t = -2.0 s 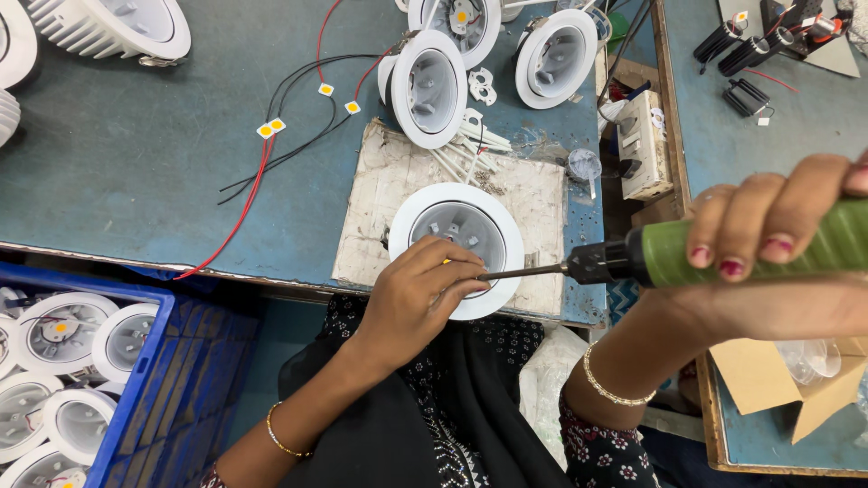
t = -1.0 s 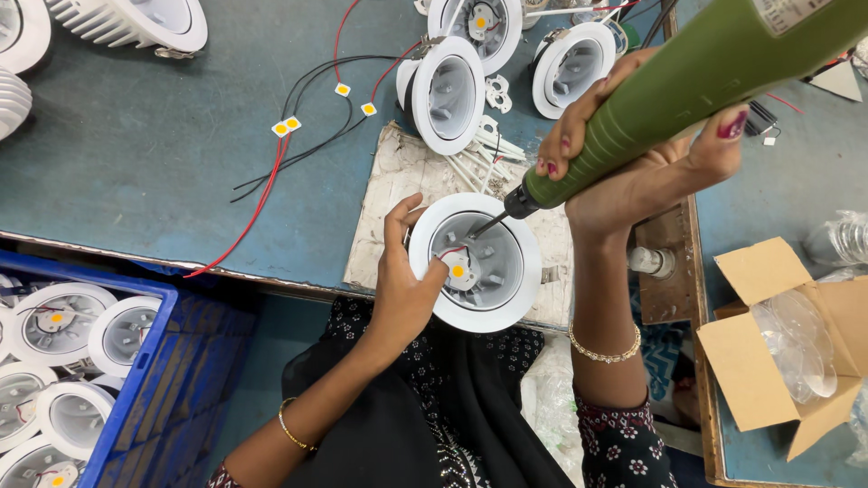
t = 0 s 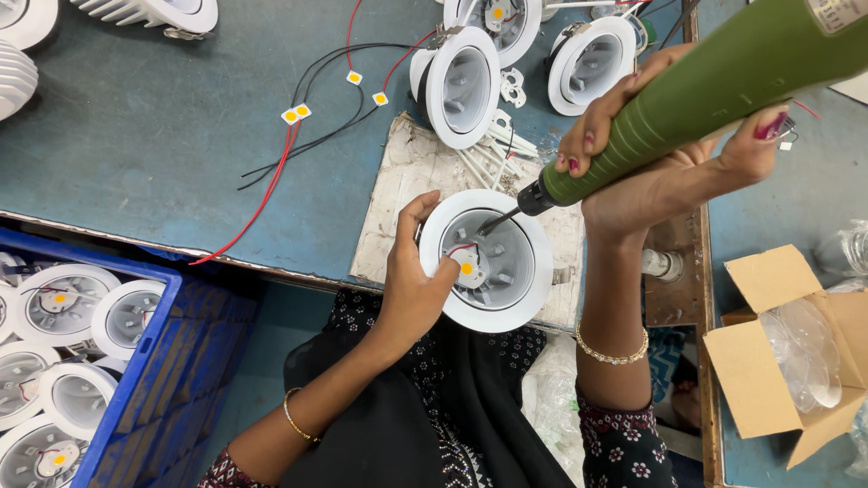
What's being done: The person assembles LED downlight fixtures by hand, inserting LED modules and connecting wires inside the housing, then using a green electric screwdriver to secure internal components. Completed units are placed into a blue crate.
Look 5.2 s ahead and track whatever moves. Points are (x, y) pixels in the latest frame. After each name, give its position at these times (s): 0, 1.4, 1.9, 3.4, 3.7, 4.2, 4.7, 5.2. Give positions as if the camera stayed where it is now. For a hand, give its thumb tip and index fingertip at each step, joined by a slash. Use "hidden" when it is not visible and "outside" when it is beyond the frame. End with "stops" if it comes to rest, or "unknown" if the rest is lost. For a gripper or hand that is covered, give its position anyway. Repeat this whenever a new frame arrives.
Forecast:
green electric screwdriver: (678, 98) (671, 103) (673, 114) (660, 127) (654, 112) (773, 198) (715, 209) (715, 209)
white downlight housing: (486, 260) (483, 263) (481, 259) (479, 267) (480, 255) (476, 233) (461, 224) (161, 140)
left hand: (449, 259)/(435, 195) (446, 265)/(439, 201) (445, 260)/(440, 197) (449, 267)/(440, 206) (454, 254)/(443, 198) (450, 233)/(419, 201) (415, 227)/(415, 206) (128, 183)/(134, 176)
right hand: (802, 145)/(635, 103) (767, 144)/(627, 98) (757, 158)/(619, 108) (741, 169)/(606, 116) (736, 149)/(603, 108) outside/(802, 157) (583, 261)/(616, 229) (464, 240)/(463, 221)

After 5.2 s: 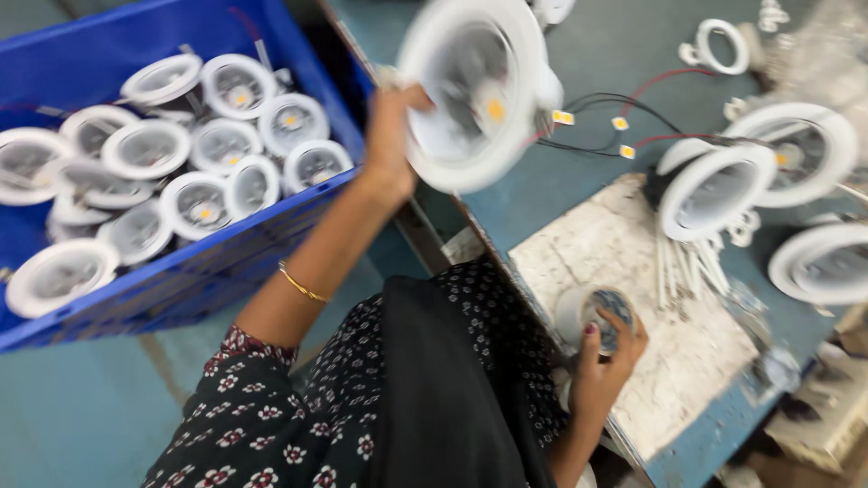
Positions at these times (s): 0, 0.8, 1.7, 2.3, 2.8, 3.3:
white downlight housing: (475, 92) (189, 180) (208, 209) (196, 204) stops
white downlight housing: outside outside outside outside outside (491, 125)
roll of tape: (594, 321) (604, 336) (613, 348) (581, 345) (573, 330) (566, 336)
left hand: (419, 101)/(423, 99) (179, 189)/(152, 191) (202, 215)/(154, 222) (232, 83)/(187, 56) outside (441, 171)/(438, 151)
right hand: (590, 328)/(600, 312) (606, 349)/(606, 339) (615, 362)/(613, 351) (582, 355)/(586, 342) (576, 338)/(577, 328) (588, 357)/(635, 350)

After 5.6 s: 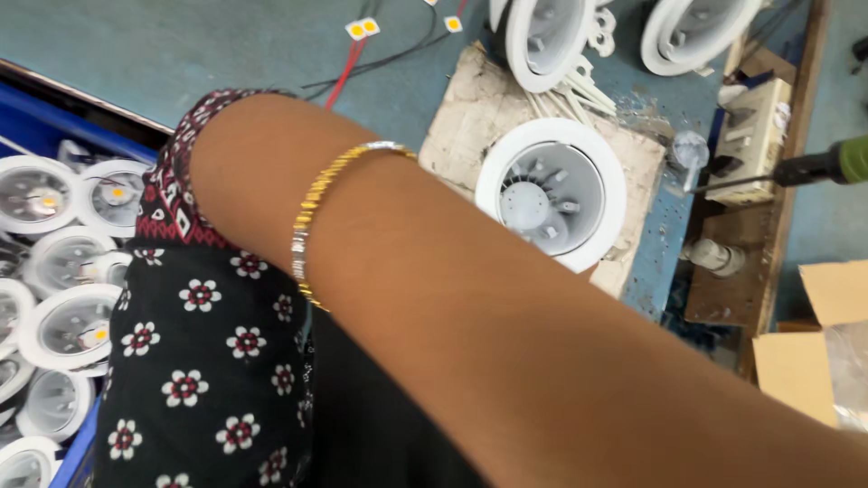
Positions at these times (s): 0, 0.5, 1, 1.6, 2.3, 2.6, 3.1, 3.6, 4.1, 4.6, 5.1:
white downlight housing: (551, 194) (529, 197) (529, 195) (531, 196) stops
LED chip with red and black wires: (453, 24) hidden hidden outside (511, 340) (545, 322) (555, 286) (557, 287) (562, 288) stops
small paste applicator stick: (692, 174) (692, 174) (692, 174) (692, 174) (692, 174) (692, 174) (676, 174) (692, 166) (710, 156) stops
right hand: (549, 234)/(555, 227) (542, 239)/(532, 239) (535, 234)/(523, 236) (533, 234)/(523, 232) (623, 248)/(621, 241) (670, 208)/(694, 202) (654, 179)/(664, 175) (680, 176)/(686, 173) (687, 152)/(690, 149) (691, 160)/(682, 147) (705, 151)/(697, 150)

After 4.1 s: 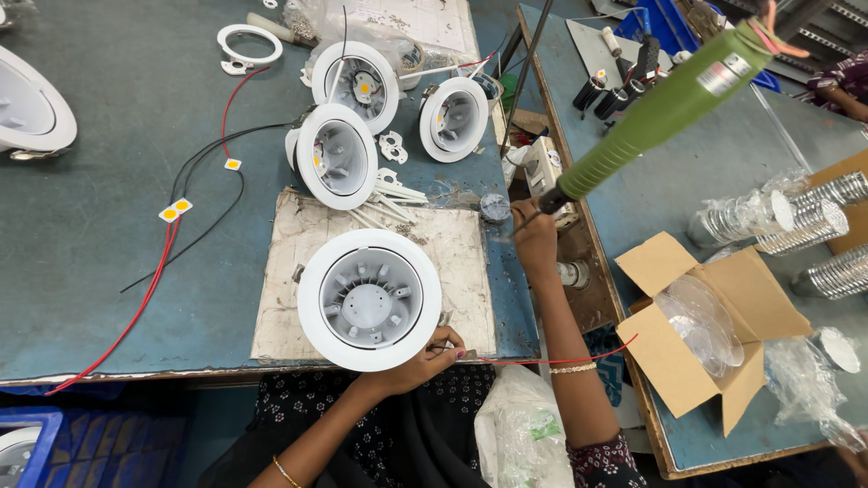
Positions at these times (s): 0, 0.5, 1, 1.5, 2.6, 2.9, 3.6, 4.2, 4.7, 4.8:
LED chip with red and black wires: (471, 355) (471, 355) (472, 356) (467, 333) (469, 334) (469, 333) (470, 334) (472, 333) (471, 341) (470, 341)
small paste applicator stick: (514, 210) (510, 208) (513, 212) (521, 234) (473, 340) (471, 342) (474, 345) (500, 335) (522, 230) (515, 219)
left hand: (463, 354)/(459, 353) (464, 356)/(460, 356) (464, 355)/(462, 357) (458, 335)/(450, 334) (452, 345)/(452, 343) (453, 342)/(456, 341) (434, 328)/(453, 333) (460, 338)/(457, 348) (457, 334)/(455, 343) (458, 334)/(458, 340)
right hand: (511, 208)/(512, 205) (517, 212)/(506, 206) (523, 203)/(518, 204) (540, 230)/(533, 229) (492, 362)/(493, 353) (485, 369)/(482, 359) (500, 370)/(496, 364) (523, 350)/(517, 340) (541, 239)/(539, 231) (531, 222)/(529, 217)

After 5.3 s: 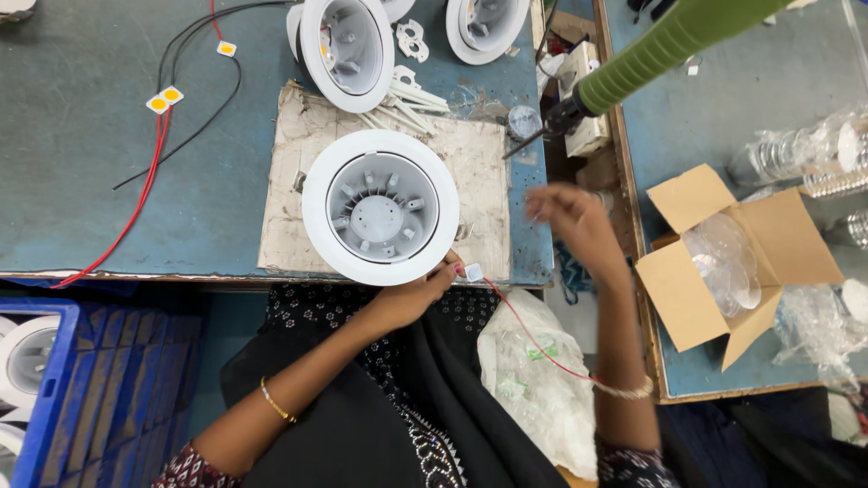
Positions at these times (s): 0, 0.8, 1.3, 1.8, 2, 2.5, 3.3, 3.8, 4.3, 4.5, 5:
white downlight housing: (380, 207) (380, 207) (380, 207) (380, 207) (380, 207) (380, 207) (380, 207) (380, 207) (411, 216) (411, 214) (397, 219)
LED chip with red and black wires: (473, 272) (427, 216) (411, 224) (403, 223) (403, 223) (403, 223) (403, 223) (403, 223) hidden hidden hidden
white plastic LED holder: (412, 41) (412, 41) (412, 41) (412, 41) (412, 41) (412, 35) (511, 232) (340, 227) (355, 230) (375, 232) (388, 232)
left hand: (460, 269)/(462, 273) (367, 240)/(352, 237) (390, 219)/(370, 217) (301, 257)/(289, 252) (338, 232)/(334, 227) (346, 226)/(342, 227) (346, 228)/(342, 228) (326, 223)/(318, 207) (400, 240)/(402, 230) (403, 209)/(400, 208) (392, 218)/(387, 222)
right hand: (536, 207)/(529, 193) (475, 255)/(432, 221) (474, 246)/(419, 229) (462, 96)/(455, 94) (432, 75)/(442, 65) (439, 49)/(450, 50) (550, 247)/(546, 202) (412, 206)/(410, 193) (449, 292)/(440, 294) (457, 237)/(455, 234) (446, 233)/(446, 211)

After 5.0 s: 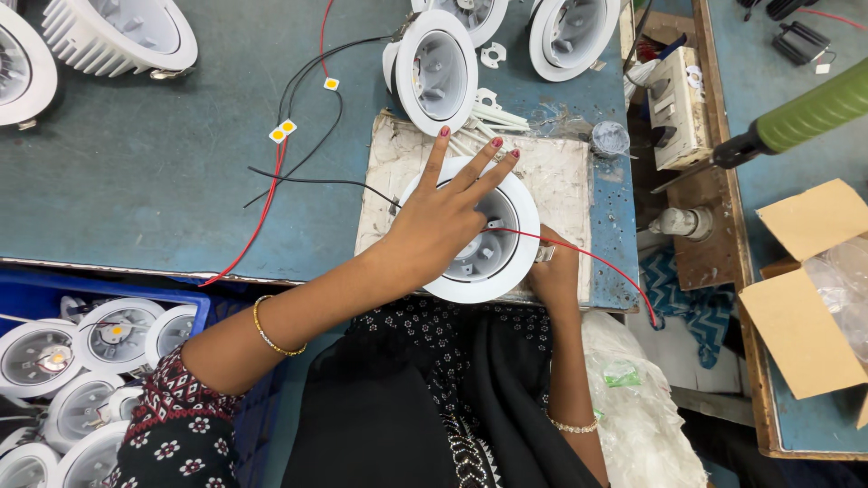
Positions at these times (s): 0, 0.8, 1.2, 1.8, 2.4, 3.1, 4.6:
white downlight housing: (471, 230) (467, 234) (468, 234) (469, 231) (466, 233) (468, 233) (423, 244)
LED chip with red and black wires: hidden hidden (460, 244) (462, 242) hidden hidden (427, 249)
white plastic LED holder: (468, 248) (467, 249) (465, 249) (465, 247) (461, 248) (462, 249) (448, 246)
left hand: (466, 230)/(461, 234) (471, 231)/(462, 226) (459, 230)/(463, 227) (457, 228)/(468, 218) (449, 230)/(454, 225) (450, 230)/(455, 225) (420, 267)/(417, 242)
right hand: (518, 245)/(519, 223) (519, 250)/(517, 232) (523, 251)/(522, 233) (522, 247)/(523, 229) (516, 248)/(520, 235) (519, 248)/(520, 235) (408, 291)/(425, 261)

